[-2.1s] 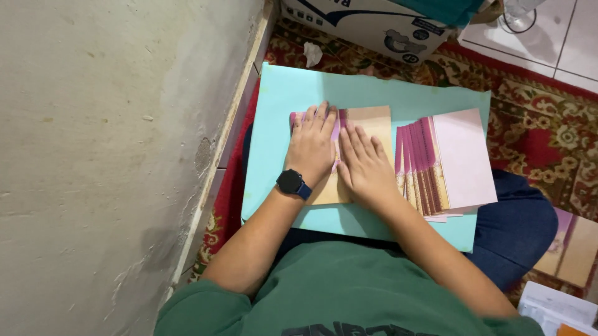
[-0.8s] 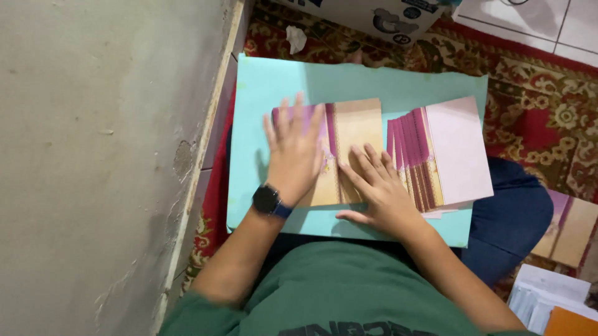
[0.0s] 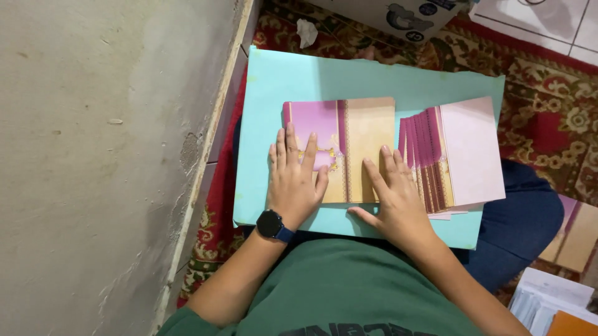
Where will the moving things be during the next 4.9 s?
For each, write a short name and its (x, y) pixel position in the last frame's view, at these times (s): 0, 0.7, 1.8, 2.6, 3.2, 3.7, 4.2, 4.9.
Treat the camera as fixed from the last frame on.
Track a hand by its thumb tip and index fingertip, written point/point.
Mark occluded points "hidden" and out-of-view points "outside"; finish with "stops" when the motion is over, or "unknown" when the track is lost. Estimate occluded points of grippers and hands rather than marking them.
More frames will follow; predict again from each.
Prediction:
pink and gold folded invitation card: (470, 151) (470, 151) (470, 151) (470, 151) (466, 153) (489, 158) (440, 130) (352, 153)
left hand: (325, 166)/(314, 134) (331, 169)/(318, 136) (348, 147)/(349, 113) (347, 135)/(347, 107) (348, 140)/(354, 125) (417, 291)/(413, 283) (338, 200)/(343, 192) (321, 166)/(297, 125)
right hand: (351, 207)/(364, 160) (353, 202)/(369, 158) (344, 216)/(366, 163) (344, 214)/(363, 159) (429, 183)/(484, 156) (528, 177)/(532, 171) (480, 188)/(509, 163) (394, 175)/(414, 139)

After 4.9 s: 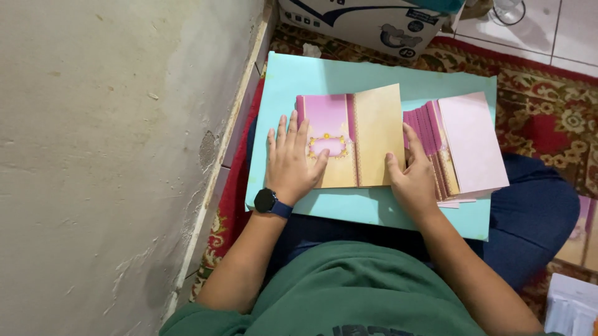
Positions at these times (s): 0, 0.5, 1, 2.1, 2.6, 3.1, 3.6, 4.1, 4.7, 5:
pink and gold folded invitation card: (471, 144) (471, 144) (471, 144) (471, 144) (471, 144) (471, 144) (471, 144) (471, 142) (496, 121) (392, 129)
left hand: (327, 152)/(306, 119) (326, 152)/(306, 119) (327, 153)/(306, 120) (353, 166)/(360, 139) (357, 156)/(355, 125) (357, 125)/(352, 98) (357, 166)/(354, 134) (358, 166)/(355, 133) (349, 171)/(354, 142) (309, 144)/(304, 119)
right hand: (392, 156)/(405, 122) (389, 158)/(403, 124) (354, 169)/(348, 145) (363, 143)/(371, 110) (363, 144)/(370, 111) (365, 144)/(373, 110) (371, 148)/(375, 118) (437, 163)/(489, 133) (570, 143)/(560, 157) (442, 146)/(448, 127)

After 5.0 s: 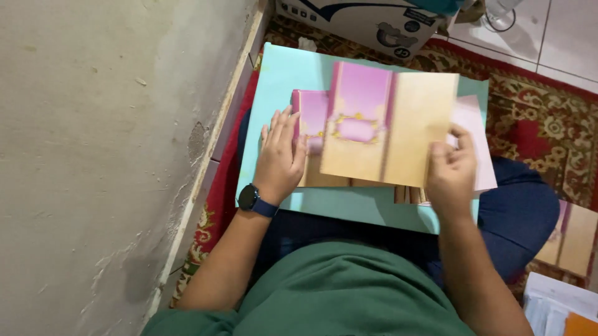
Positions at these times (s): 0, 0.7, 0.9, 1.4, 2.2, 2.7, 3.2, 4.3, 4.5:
pink and gold folded invitation card: (389, 126) (345, 139) (346, 141) (345, 141) (344, 141) (345, 140) stops
left hand: (304, 138)/(300, 112) (317, 151)/(300, 118) (318, 154)/(301, 118) (316, 154)/(301, 119) (318, 155)/(303, 119) (319, 154)/(304, 118) (349, 150)/(343, 119) (356, 135)/(353, 104) (353, 158)/(351, 125)
right hand: (437, 145)/(444, 126) (387, 151)/(396, 123) (390, 152)/(396, 124) (383, 153)/(394, 123) (341, 173)/(343, 140) (366, 146)/(376, 115) stops

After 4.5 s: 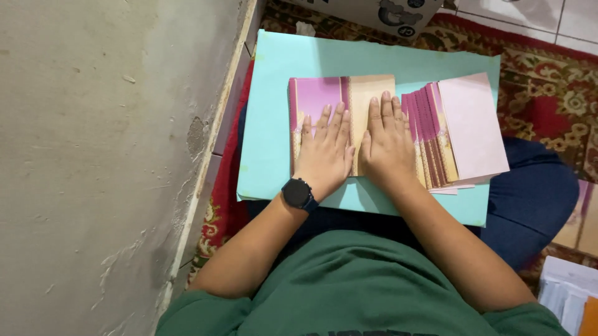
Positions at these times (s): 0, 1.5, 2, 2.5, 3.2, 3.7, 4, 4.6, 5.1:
pink and gold folded invitation card: (471, 127) (471, 127) (471, 127) (461, 127) (458, 125) (496, 137) (506, 108) (354, 131) (351, 132)
left hand: (352, 146)/(349, 112) (353, 142)/(353, 112) (348, 143)/(347, 112) (350, 143)/(349, 112) (348, 147)/(346, 115) (345, 153)/(342, 119) (313, 137)/(320, 98) (309, 142)/(299, 115) (319, 149)/(302, 116)
right hand: (367, 136)/(372, 101) (364, 137)/(370, 103) (394, 149)/(426, 117) (420, 142)/(462, 114) (439, 136)/(481, 126) (535, 156)/(521, 162) (564, 148)/(555, 148) (398, 136)/(405, 110) (391, 138)/(399, 109)

